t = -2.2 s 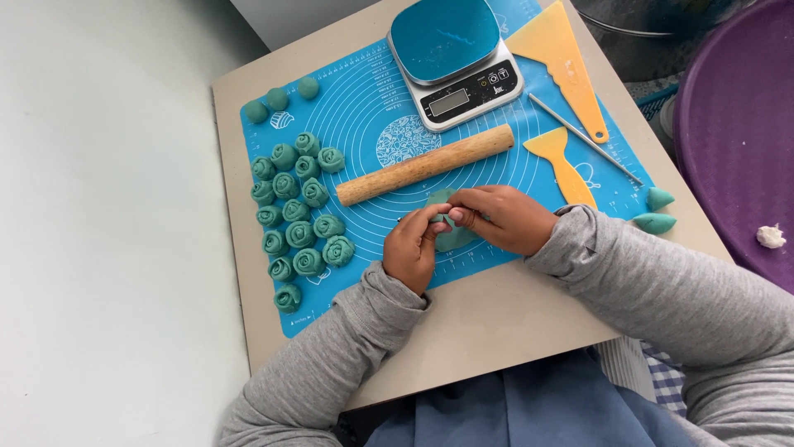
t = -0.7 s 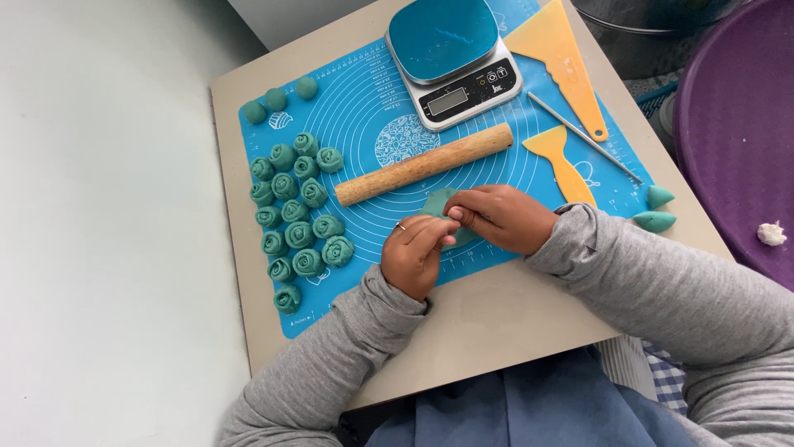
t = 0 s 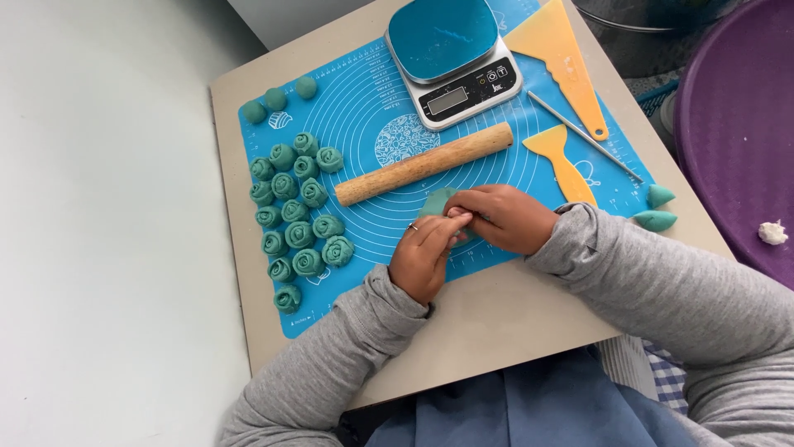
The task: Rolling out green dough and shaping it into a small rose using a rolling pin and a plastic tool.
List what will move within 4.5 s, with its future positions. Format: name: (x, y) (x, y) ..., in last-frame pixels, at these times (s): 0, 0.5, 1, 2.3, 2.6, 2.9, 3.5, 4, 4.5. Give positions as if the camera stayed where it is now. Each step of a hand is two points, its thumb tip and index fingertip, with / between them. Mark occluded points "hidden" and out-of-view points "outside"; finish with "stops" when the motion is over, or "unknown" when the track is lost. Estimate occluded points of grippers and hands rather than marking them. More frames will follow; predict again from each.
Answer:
left hand: (455, 233)/(470, 213) (455, 232)/(457, 227) (453, 229)/(440, 246) (441, 229)/(455, 238) (459, 231)/(456, 224) (463, 237)/(450, 231) (451, 224)/(459, 222) (444, 229)/(457, 236) (464, 239)/(448, 247)

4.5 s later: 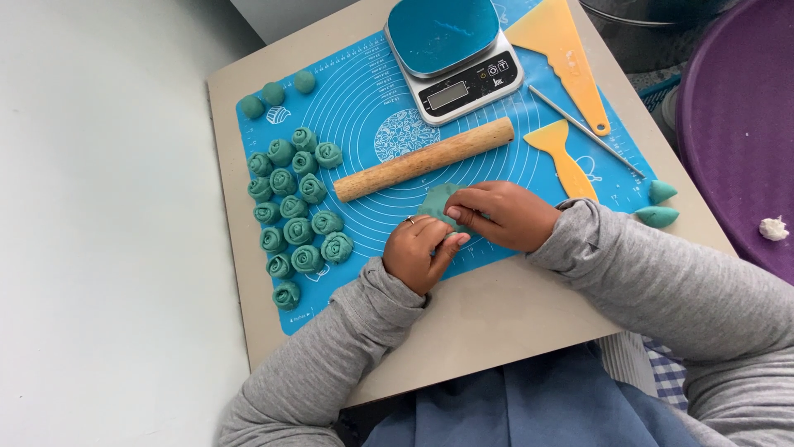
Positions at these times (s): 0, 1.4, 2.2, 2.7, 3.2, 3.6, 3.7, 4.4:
left hand: (464, 236)/(448, 244) (444, 230)/(463, 245) (437, 220)/(459, 220) (439, 216)/(456, 206) (454, 231)/(452, 229) (458, 227)/(460, 224) (452, 223)/(461, 210) (445, 224)/(445, 237)

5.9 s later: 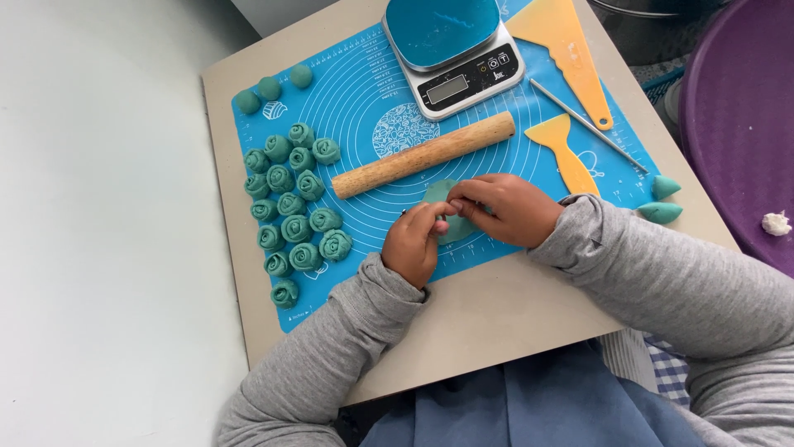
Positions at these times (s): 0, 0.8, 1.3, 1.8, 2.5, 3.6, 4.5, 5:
left hand: (444, 217)/(454, 211) (453, 223)/(463, 222) (449, 221)/(465, 213) (459, 226)/(466, 219) (455, 226)/(447, 236) (452, 222)/(450, 232) (456, 224)/(449, 232) (449, 219)/(452, 218)

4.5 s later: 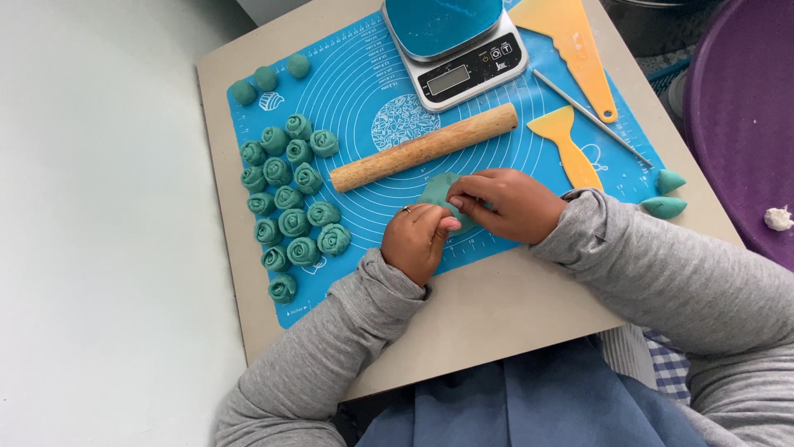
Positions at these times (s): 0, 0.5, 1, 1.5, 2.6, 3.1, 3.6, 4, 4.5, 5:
small green dough bud: hidden (448, 214) (451, 206) hidden hidden (449, 194) (448, 213) (451, 207) (454, 201) (457, 196)
left hand: (456, 219)/(449, 227) (450, 214)/(452, 213) (465, 221)/(460, 222) (453, 213)/(457, 212) (441, 208)/(447, 209) (449, 210)/(446, 184) (441, 211)/(426, 177) (423, 201)/(432, 191) (419, 206)/(432, 195) (425, 214)/(452, 200)
right hand: (454, 198)/(454, 202) (454, 200)/(453, 203) (456, 198)/(453, 202) (455, 198)/(454, 200) (453, 201)/(453, 204) (459, 191)/(452, 185) (451, 215)/(442, 207) (459, 192)/(458, 189) (454, 197)/(443, 191) (478, 185)/(456, 174)

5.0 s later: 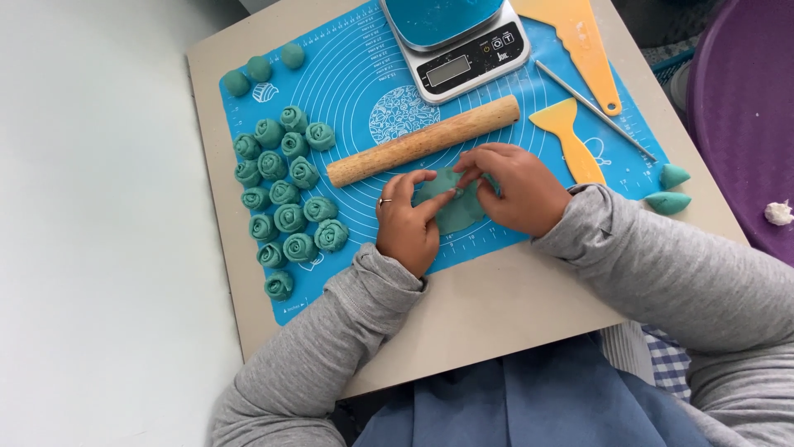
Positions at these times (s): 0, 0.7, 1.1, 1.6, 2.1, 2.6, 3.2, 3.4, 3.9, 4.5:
small yellow plastic scraper: (569, 139) (569, 139) (569, 139) (565, 120) (546, 130) (564, 94) (685, 78) (684, 75) (652, 96) (570, 116)
left hand: (425, 210)/(452, 195) (424, 210)/(452, 196) (408, 205)/(434, 184) (428, 215)/(460, 200) (423, 212)/(452, 184) (403, 185)/(405, 166) (456, 200)/(458, 191) (451, 201)/(454, 197) (451, 205)/(456, 193) (439, 198)/(438, 199)
right hand: (479, 180)/(458, 168) (479, 196)/(461, 189) (537, 113)/(518, 93) (554, 142)/(574, 133) (542, 145)/(563, 122) (556, 112)/(569, 75) (531, 109)/(552, 90) (530, 118)/(525, 108) (511, 133)/(519, 122) (496, 140)/(504, 131)

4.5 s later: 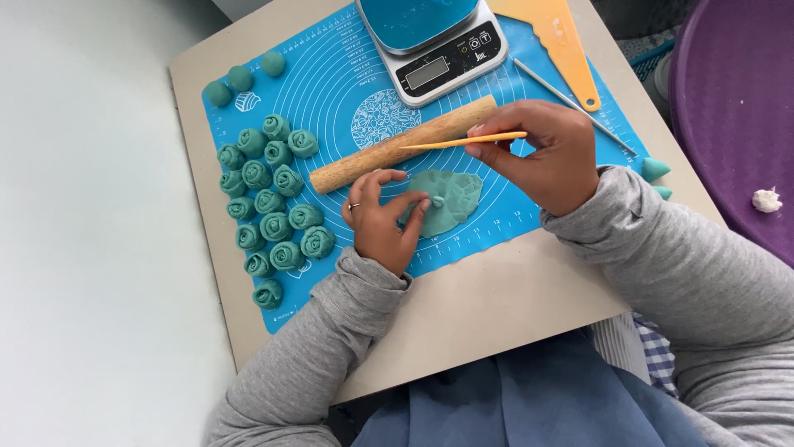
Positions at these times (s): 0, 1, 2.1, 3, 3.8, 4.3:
small yellow plastic scraper: (464, 142) (457, 173) (467, 165) (433, 156) (424, 166) (419, 168)
left hand: (422, 200)/(420, 200) (430, 204)/(433, 202) (431, 203)/(434, 199) (392, 199)/(395, 163) (413, 222)/(438, 213) (414, 218)/(437, 210)
right hand: (470, 141)/(476, 132) (459, 166)/(463, 162) (485, 149)/(474, 146) (461, 139)/(468, 97) (435, 159)/(438, 131) (427, 167)/(431, 139)

